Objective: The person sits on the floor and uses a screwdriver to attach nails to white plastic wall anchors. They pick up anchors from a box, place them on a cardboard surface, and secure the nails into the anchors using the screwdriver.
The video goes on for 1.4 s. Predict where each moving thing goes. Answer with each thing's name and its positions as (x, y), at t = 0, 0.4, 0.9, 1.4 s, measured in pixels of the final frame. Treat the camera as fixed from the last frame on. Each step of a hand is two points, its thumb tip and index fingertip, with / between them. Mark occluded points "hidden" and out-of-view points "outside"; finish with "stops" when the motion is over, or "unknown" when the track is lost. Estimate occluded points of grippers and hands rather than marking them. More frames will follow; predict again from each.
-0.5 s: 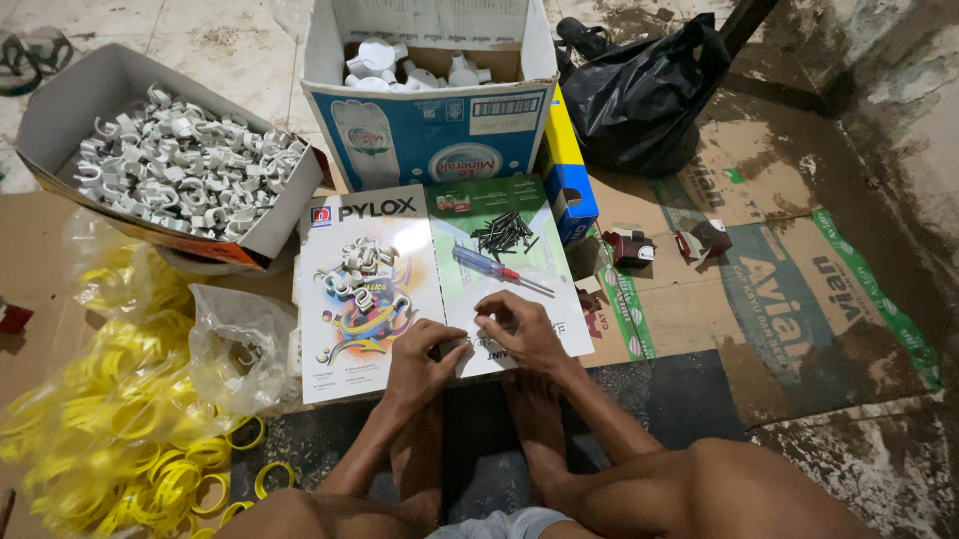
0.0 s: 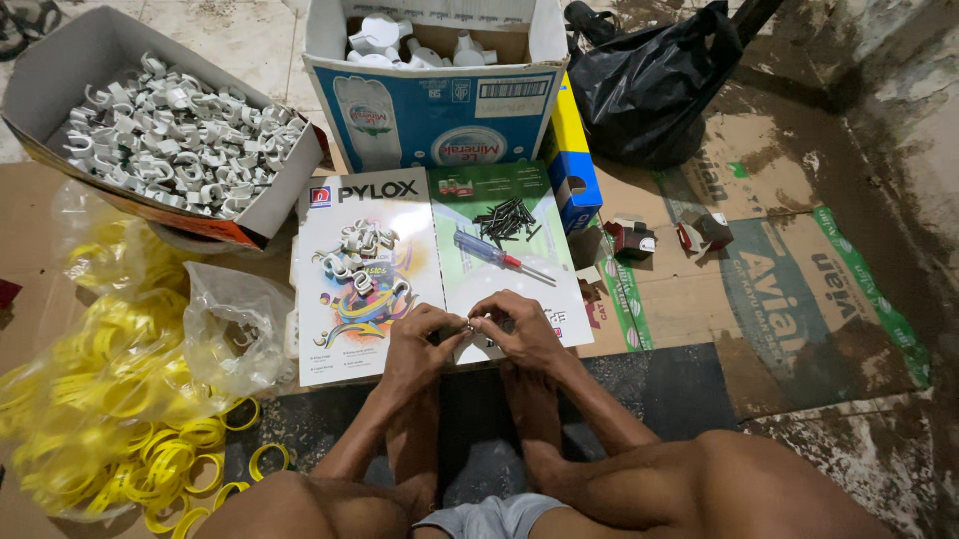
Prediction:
right hand: (471, 318)/(470, 313) (470, 326)/(470, 320) (468, 333)/(473, 313) (505, 269)/(507, 252)

